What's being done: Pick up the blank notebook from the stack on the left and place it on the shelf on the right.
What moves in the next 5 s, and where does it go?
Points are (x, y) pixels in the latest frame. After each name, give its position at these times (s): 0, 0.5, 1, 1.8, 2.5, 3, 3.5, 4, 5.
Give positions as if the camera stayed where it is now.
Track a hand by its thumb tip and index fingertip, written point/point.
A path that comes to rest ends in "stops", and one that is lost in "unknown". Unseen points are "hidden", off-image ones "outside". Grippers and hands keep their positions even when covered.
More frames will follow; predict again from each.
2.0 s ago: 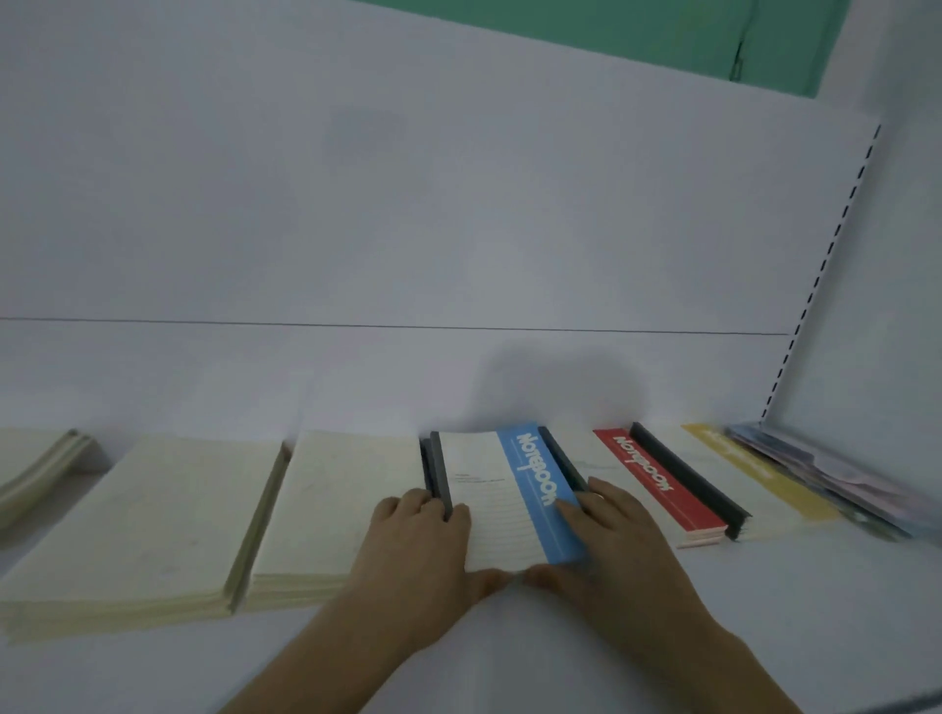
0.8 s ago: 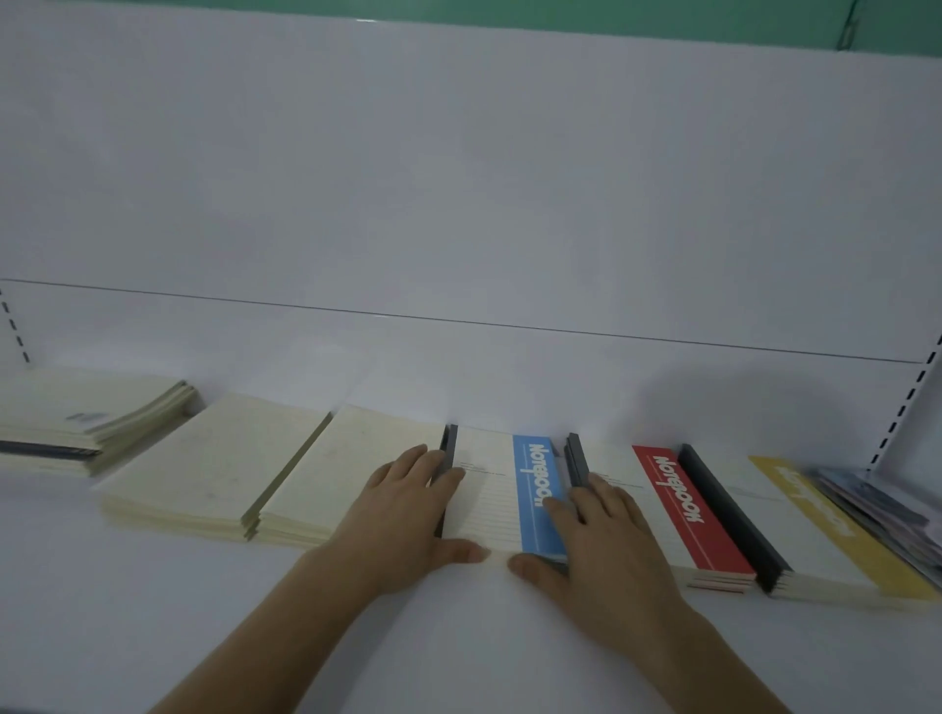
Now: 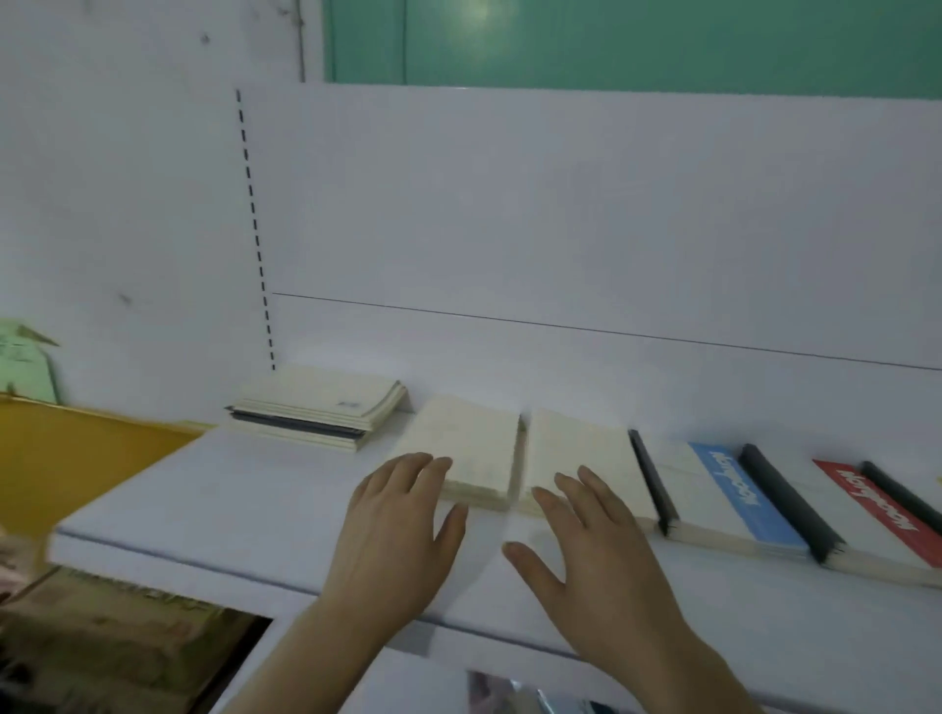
cream notebooks with constellation print: (318, 396) (318, 396) (331, 398) (316, 333) (253, 360) (247, 357) (298, 363) (344, 394) (578, 456)
left hand: (458, 509)/(443, 466) (285, 462)/(275, 421) (286, 418)/(292, 399) (241, 365)/(210, 323) (175, 374)/(183, 358) (172, 375)/(181, 362) (202, 374)/(213, 361) (282, 402)/(295, 389) (547, 443)/(528, 441)
right hand: (511, 539)/(533, 490) (306, 471)/(348, 421) (338, 417)/(346, 415) (313, 355)/(317, 358) (312, 412)/(353, 386) (348, 355)/(362, 353) (325, 377)/(322, 401) (367, 415)/(339, 419) (630, 463)/(639, 456)

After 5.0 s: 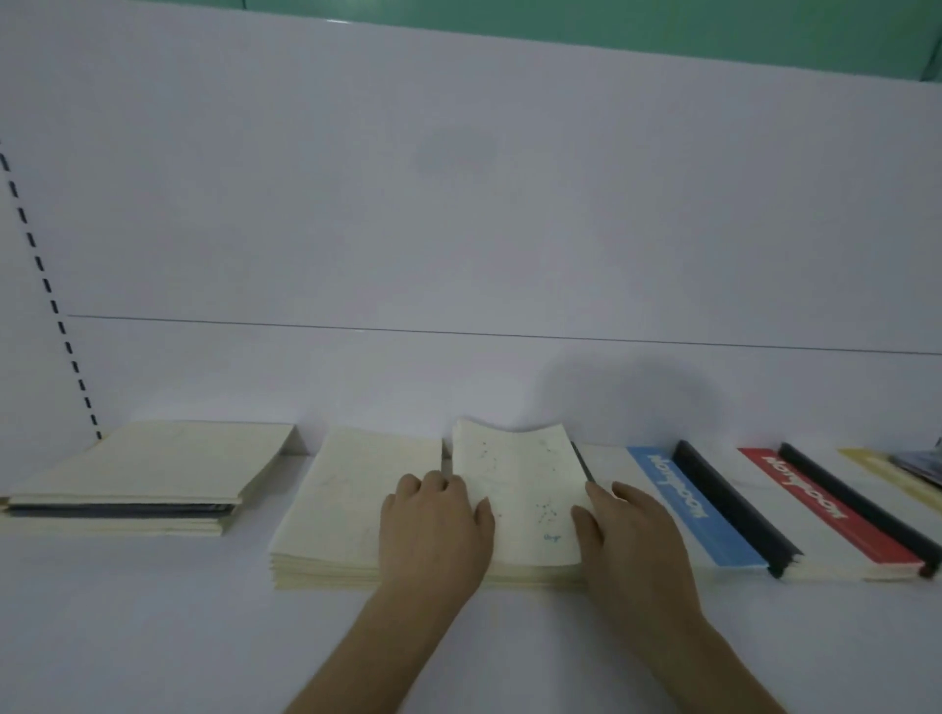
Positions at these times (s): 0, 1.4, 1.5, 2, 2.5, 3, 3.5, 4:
plain cream notebooks: (162, 461) (162, 461) (162, 461) (162, 461) (149, 459) (20, 410) (29, 467) outside
left hand: (483, 490)/(457, 484) (477, 541)/(439, 455) (429, 558)/(405, 458) (127, 527)/(134, 467) (60, 505)/(74, 453) (7, 456)/(16, 430) outside outside
right hand: (582, 501)/(588, 485) (490, 546)/(518, 472) (449, 551)/(478, 476) (146, 528)/(220, 462) (209, 511)/(195, 505) outside/(12, 489) (202, 503)/(214, 473) (175, 405)/(198, 414)

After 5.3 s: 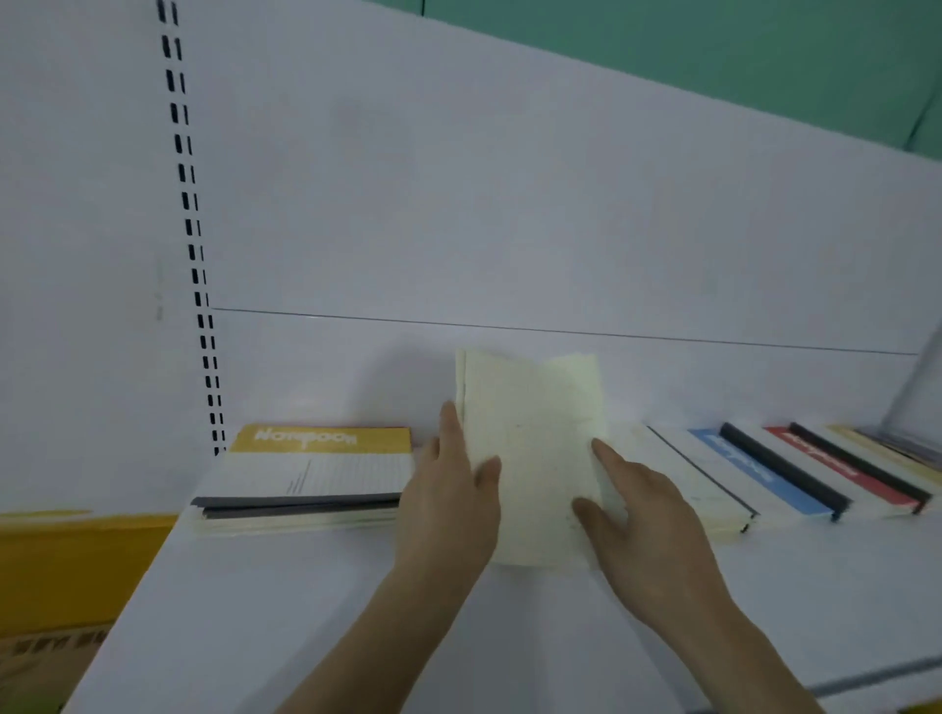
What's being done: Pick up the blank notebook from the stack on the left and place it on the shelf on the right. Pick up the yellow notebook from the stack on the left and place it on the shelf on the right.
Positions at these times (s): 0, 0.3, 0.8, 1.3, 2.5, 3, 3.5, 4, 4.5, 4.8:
plain cream notebooks: (533, 456) (555, 460) (563, 474) (573, 471) (514, 481) stops
yellow-striped notebooks: (306, 464) (306, 464) (306, 464) (306, 464) (317, 427) (272, 432) (209, 462) (255, 415) (320, 420) (421, 423)
left hand: (489, 446)/(448, 398) (507, 447)/(489, 453) (526, 464)/(483, 435) (555, 530)/(501, 447) (278, 477)/(211, 409) (231, 461)/(228, 411) (150, 491)/(145, 440) (220, 462)/(238, 419) (258, 441)/(273, 413) (353, 431)/(360, 399)
right hand: (576, 495)/(591, 435) (585, 469)/(588, 426) (582, 498)/(569, 470) (601, 525)/(566, 473) (414, 477)/(411, 479) (346, 512)/(354, 461) (374, 475)/(381, 481) (250, 515)/(266, 469) (357, 489)/(400, 413) (419, 550)/(480, 430)

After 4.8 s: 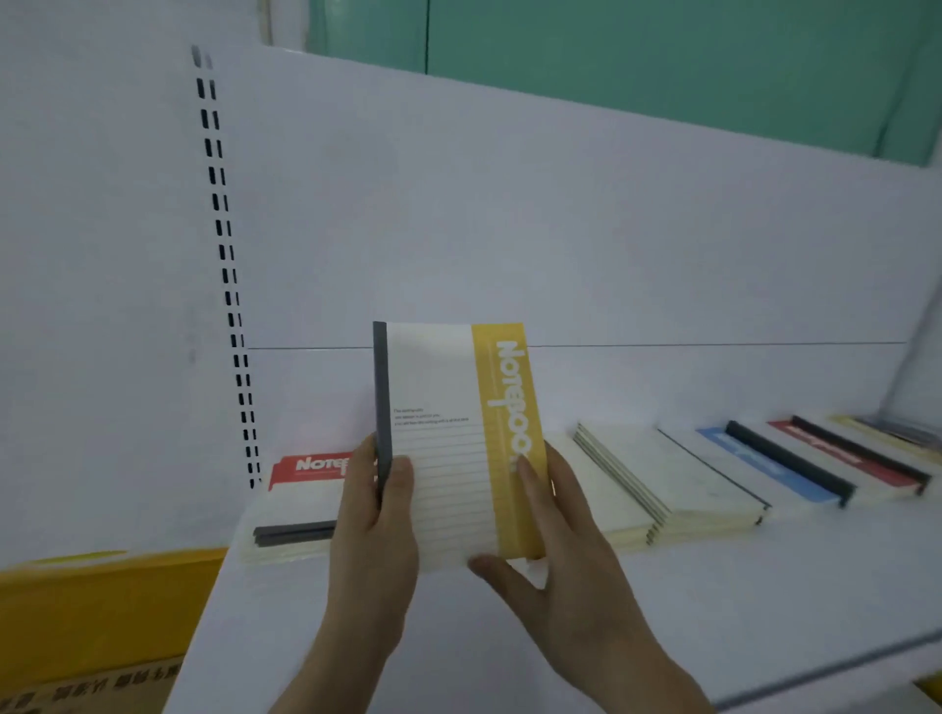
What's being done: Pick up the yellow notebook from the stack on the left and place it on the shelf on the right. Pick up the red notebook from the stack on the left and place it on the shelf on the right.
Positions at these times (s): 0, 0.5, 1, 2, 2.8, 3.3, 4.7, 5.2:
yellow-striped notebooks: (461, 442) (774, 473) outside (904, 440) (877, 449) (868, 440) stops
left hand: (398, 454)/(402, 424) (730, 487)/(711, 431) outside outside/(898, 443) (938, 476)/(882, 460) outside/(904, 433) (547, 610)/(469, 555) (374, 547)/(328, 495)
right hand: (470, 557)/(515, 445) (846, 615)/(874, 503) outside outside outside/(925, 434) outside/(928, 459) (596, 585)/(553, 491) (417, 522)/(420, 467)

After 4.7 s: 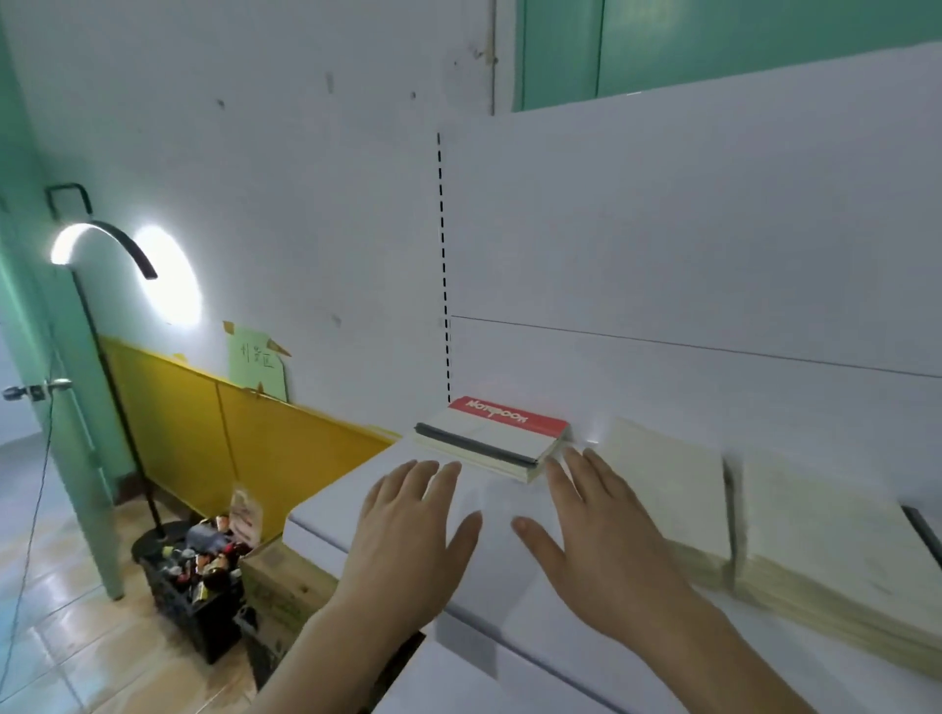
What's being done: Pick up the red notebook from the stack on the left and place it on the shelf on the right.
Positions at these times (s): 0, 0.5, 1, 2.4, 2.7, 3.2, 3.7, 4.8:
red-striped notebooks: (493, 430) (493, 430) (487, 423) (422, 415) (422, 406) (437, 400) (523, 432) outside
left hand: (479, 502)/(456, 448) (455, 450)/(448, 411) (440, 430)/(446, 401) (358, 392)/(372, 380) (360, 385)/(373, 372) (380, 394)/(383, 361) (446, 413)/(446, 368) outside
right hand: (522, 507)/(552, 443) (491, 450)/(517, 418) (513, 472)/(510, 456) (502, 429)/(506, 430) (424, 397)/(437, 405) (384, 429)/(425, 398) (444, 488)/(530, 446) outside

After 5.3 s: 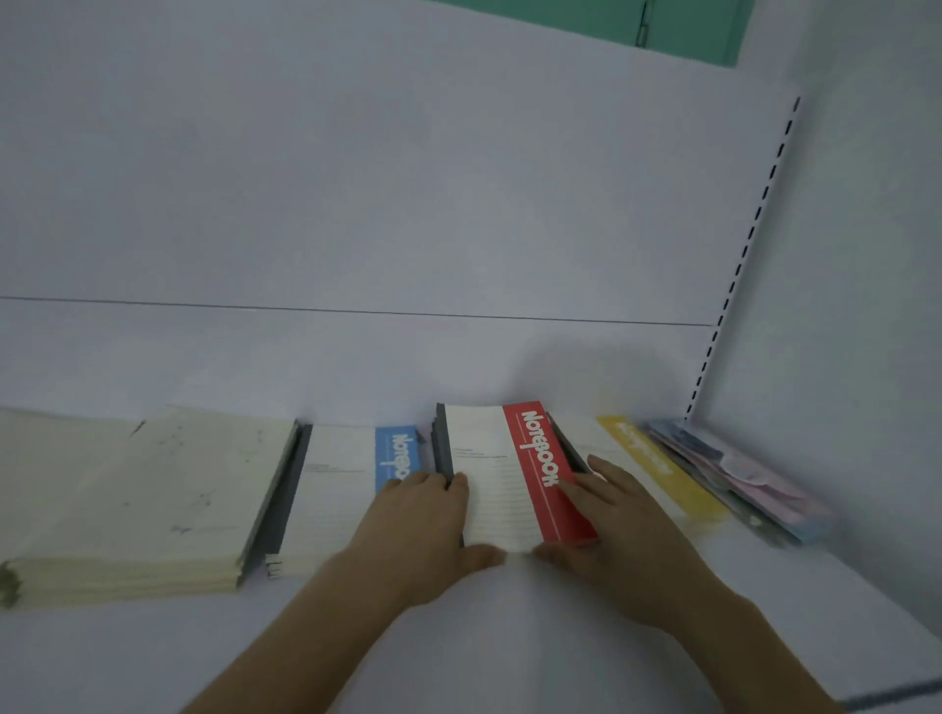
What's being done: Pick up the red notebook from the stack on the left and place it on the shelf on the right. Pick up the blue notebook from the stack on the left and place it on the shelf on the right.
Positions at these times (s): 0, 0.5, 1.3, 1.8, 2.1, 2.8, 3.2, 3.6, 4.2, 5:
red-striped notebooks: (511, 477) (500, 478) (497, 461) stops
left hand: (507, 547)/(463, 501) (511, 530)/(465, 500) (484, 531)/(442, 453) (61, 690)/(24, 582) outside outside outside outside outside outside
right hand: (534, 544)/(548, 465) (554, 528)/(546, 492) (543, 528)/(532, 461) outside/(180, 584) outside outside outside outside outside outside

